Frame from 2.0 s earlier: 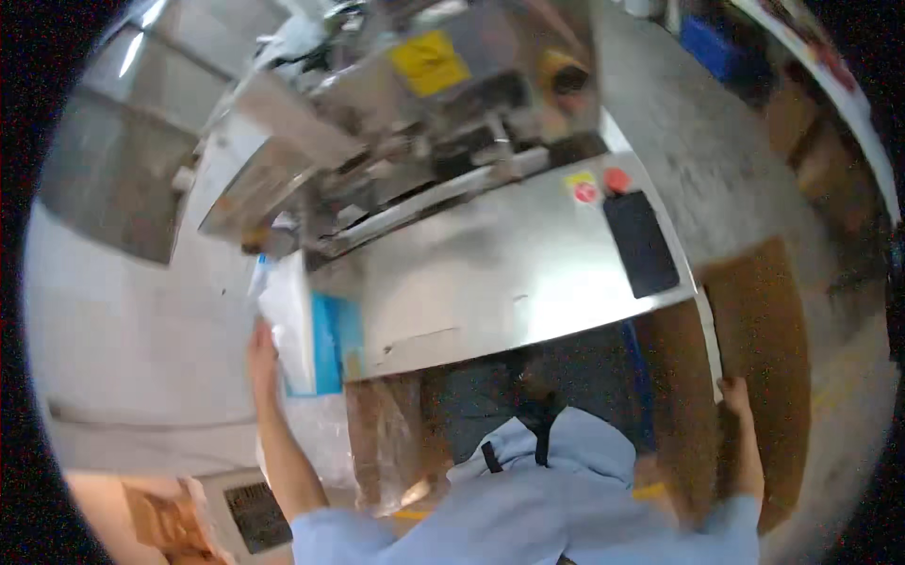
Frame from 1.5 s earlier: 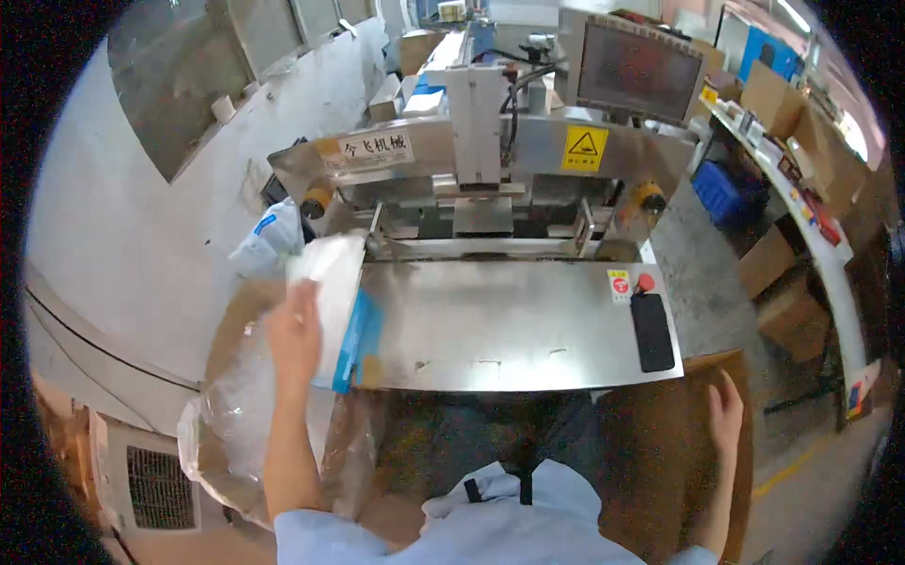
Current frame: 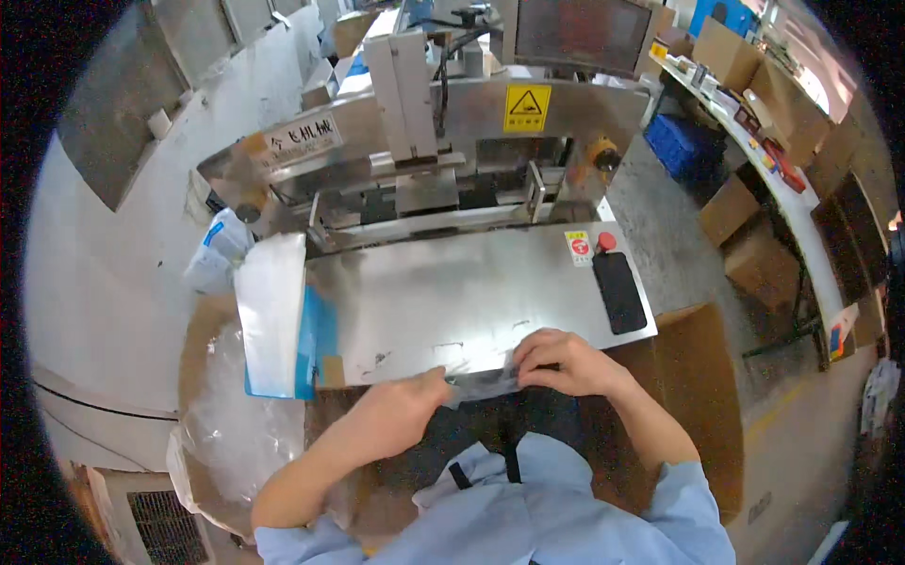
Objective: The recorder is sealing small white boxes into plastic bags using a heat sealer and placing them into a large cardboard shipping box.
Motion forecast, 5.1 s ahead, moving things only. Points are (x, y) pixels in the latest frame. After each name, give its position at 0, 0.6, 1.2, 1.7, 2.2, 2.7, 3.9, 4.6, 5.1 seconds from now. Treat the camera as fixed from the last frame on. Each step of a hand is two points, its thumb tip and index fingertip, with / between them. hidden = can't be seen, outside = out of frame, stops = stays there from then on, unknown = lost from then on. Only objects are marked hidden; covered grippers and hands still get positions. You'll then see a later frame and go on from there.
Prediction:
clear plastic bag: (481, 383) (451, 336) (437, 246) (432, 254) (433, 245) (435, 244) hidden hidden hidden
white square pack with gold logo: hidden hidden hidden hidden hidden hidden (432, 247) (503, 315) (670, 356)
left hand: (436, 407)/(444, 394) (420, 315)/(411, 310) (419, 208)/(411, 207) (473, 329)/(447, 302) (475, 329)/(446, 302) (451, 325)/(405, 301) (423, 258)/(411, 251) (437, 267)/(429, 256) (444, 244)/(437, 249)
right hand: (531, 377)/(531, 371) (490, 305)/(492, 304) (466, 202)/(470, 200) (445, 232)/(443, 203) (443, 228)/(442, 200) (436, 201)/(441, 190) (449, 247)/(469, 227) (524, 319)/(524, 296) (686, 370)/(699, 344)

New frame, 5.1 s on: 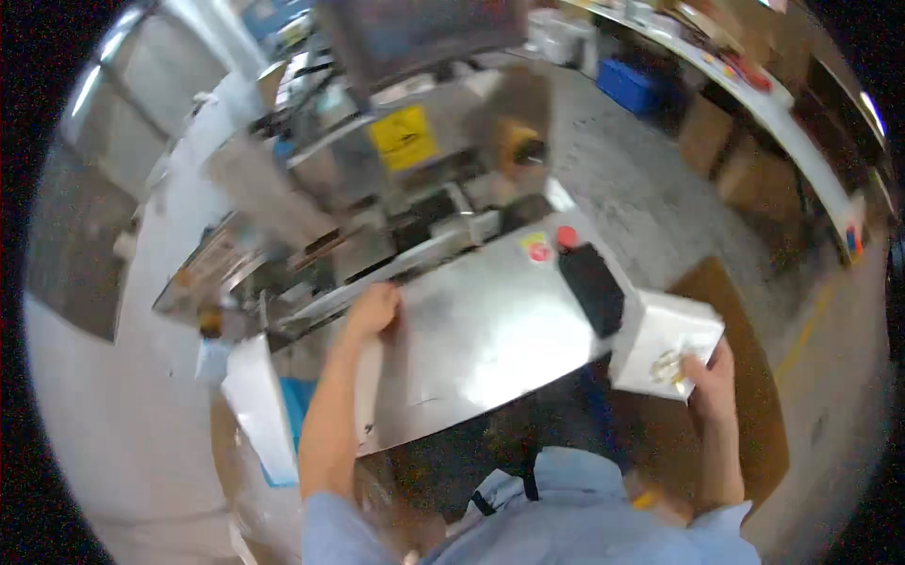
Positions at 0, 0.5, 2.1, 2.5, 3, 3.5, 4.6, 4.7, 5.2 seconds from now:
clear plastic bag: hidden hidden (254, 413) (436, 448) (468, 434) (467, 462) (379, 319) (384, 317) (378, 307)
white square pack with gold logo: (665, 346) (676, 430) hidden hidden hidden hidden hidden hidden hidden
left hand: (398, 293)/(395, 299) (388, 339)/(385, 322) (225, 414)/(219, 411) (421, 459)/(422, 450) (469, 450)/(468, 427) (446, 468)/(444, 457) (353, 274)/(345, 258) (362, 281)/(348, 263) (446, 372)/(411, 352)
right hand: (686, 360)/(696, 321) (684, 432)/(694, 430) (700, 325)/(702, 301) (466, 421)/(460, 408) (494, 434)/(486, 425) (520, 484)/(520, 477) (381, 262)/(380, 249) (382, 275)/(373, 251) (391, 275)/(388, 249)

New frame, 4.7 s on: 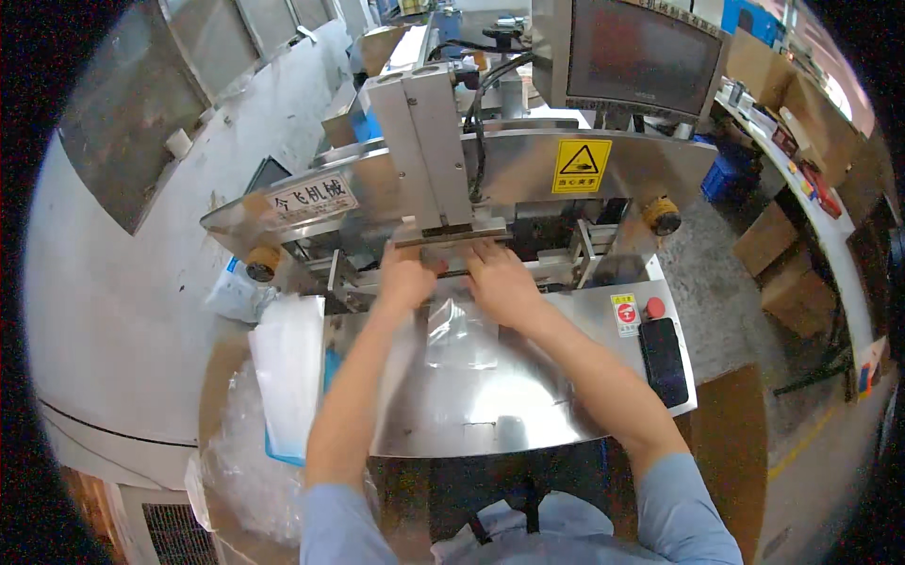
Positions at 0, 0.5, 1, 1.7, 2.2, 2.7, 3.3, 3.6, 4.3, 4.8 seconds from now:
white square pack with gold logo: hidden hidden hidden (461, 328) (461, 328) (476, 344) (547, 396) (716, 433) (660, 507) (670, 494)
left hand: (450, 276)/(441, 252) (511, 398)/(483, 366) (532, 399)/(507, 357) (533, 517)/(528, 503) (426, 363)/(411, 342) (437, 356)/(443, 343) (448, 298)/(454, 300) (431, 294)/(431, 291) (470, 378)/(465, 359) (476, 396)/(481, 380)
right hand: (478, 279)/(477, 252) (485, 282)/(490, 255) (486, 264)/(494, 248) (505, 296)/(510, 272) (518, 344)/(529, 317) (497, 375)/(506, 323) (575, 407)/(580, 369) (725, 453)/(739, 417) (654, 517)/(655, 520) (629, 497)/(632, 494)

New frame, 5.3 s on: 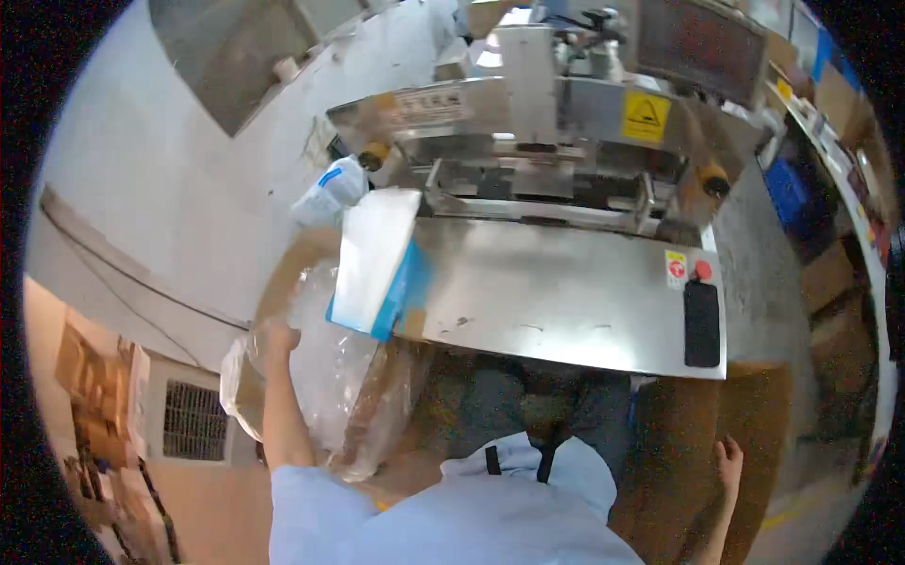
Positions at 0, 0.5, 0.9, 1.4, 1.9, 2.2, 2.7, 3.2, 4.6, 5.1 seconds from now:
clear plastic bag: hidden (369, 267) (513, 319) (537, 360) (561, 387) (553, 391) (530, 277) (531, 236) (542, 232) hidden
left hand: (284, 296)/(290, 294) (344, 253)/(343, 255) (460, 318)/(473, 308) (520, 372)/(526, 343) (524, 386)/(524, 373) (510, 385)/(510, 377) (518, 238)/(515, 241) (526, 198)/(525, 183) (530, 309)/(494, 275) (524, 307)/(491, 275)
right hand: (724, 441)/(732, 431) (751, 392)/(758, 375) (606, 346)/(633, 292) (555, 380)/(559, 371) (587, 410)/(590, 404) (597, 407)/(599, 402) (576, 244)/(580, 247) (552, 203)/(555, 190) (544, 197)/(563, 181) (578, 262)/(594, 238)

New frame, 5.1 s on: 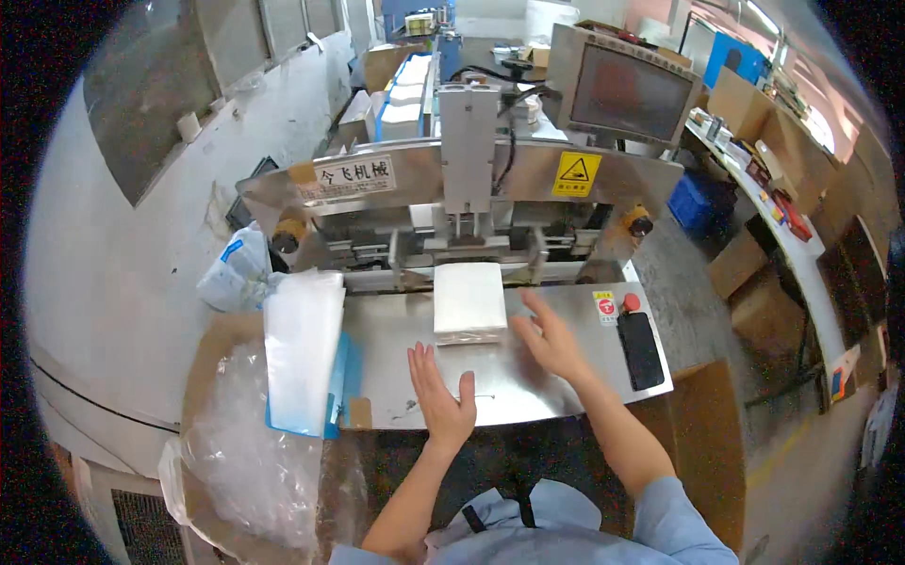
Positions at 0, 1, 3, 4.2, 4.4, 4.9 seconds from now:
clear plastic bag: hidden hidden hidden (500, 440) (523, 456) (527, 452)
white square pack with gold logo: (468, 301) (528, 378) hidden hidden hidden hidden
left hand: (471, 375)/(431, 349) (515, 422)/(520, 389) (205, 390)/(194, 375) (479, 437)/(471, 428) (507, 436)/(511, 408) (494, 468)/(485, 463)
right hand: (518, 322)/(528, 293) (560, 336)/(535, 341) (620, 516)/(625, 513) (525, 426)/(533, 417) (532, 437)/(536, 428) (567, 463)/(567, 455)

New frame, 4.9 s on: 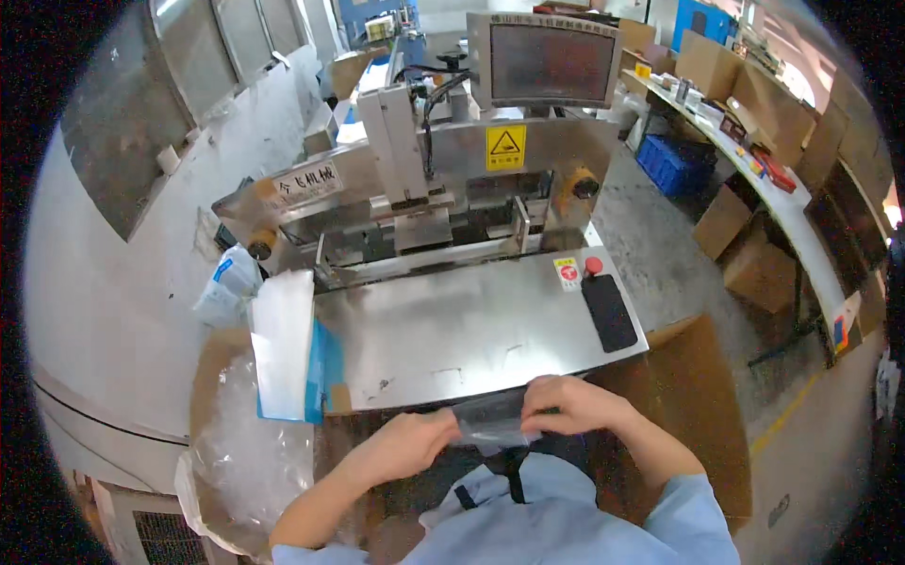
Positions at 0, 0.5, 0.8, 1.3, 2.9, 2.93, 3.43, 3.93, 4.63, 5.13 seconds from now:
clear plastic bag: (491, 422) (434, 326) (433, 282) (431, 286) hidden hidden hidden hidden hidden hidden
white square pack with gold logo: hidden hidden hidden hidden (425, 288) (425, 288) (428, 286) (499, 394) (707, 449) (622, 499)
left hand: (459, 440)/(452, 436) (414, 295)/(408, 299) (413, 253)/(409, 251) (472, 357)/(445, 331) (425, 341)/(395, 326) (418, 336)/(392, 323) (419, 286)/(404, 293) (495, 375)/(491, 343) (443, 281)/(439, 273) (485, 352)/(478, 343)
right hand: (531, 432)/(531, 423) (467, 285)/(471, 286) (461, 242)/(465, 239) (441, 270)/(441, 245) (480, 300)/(485, 276) (479, 303)/(483, 280) (450, 297)/(457, 281) (517, 403)/(497, 341) (700, 465)/(717, 450) (628, 516)/(630, 517)

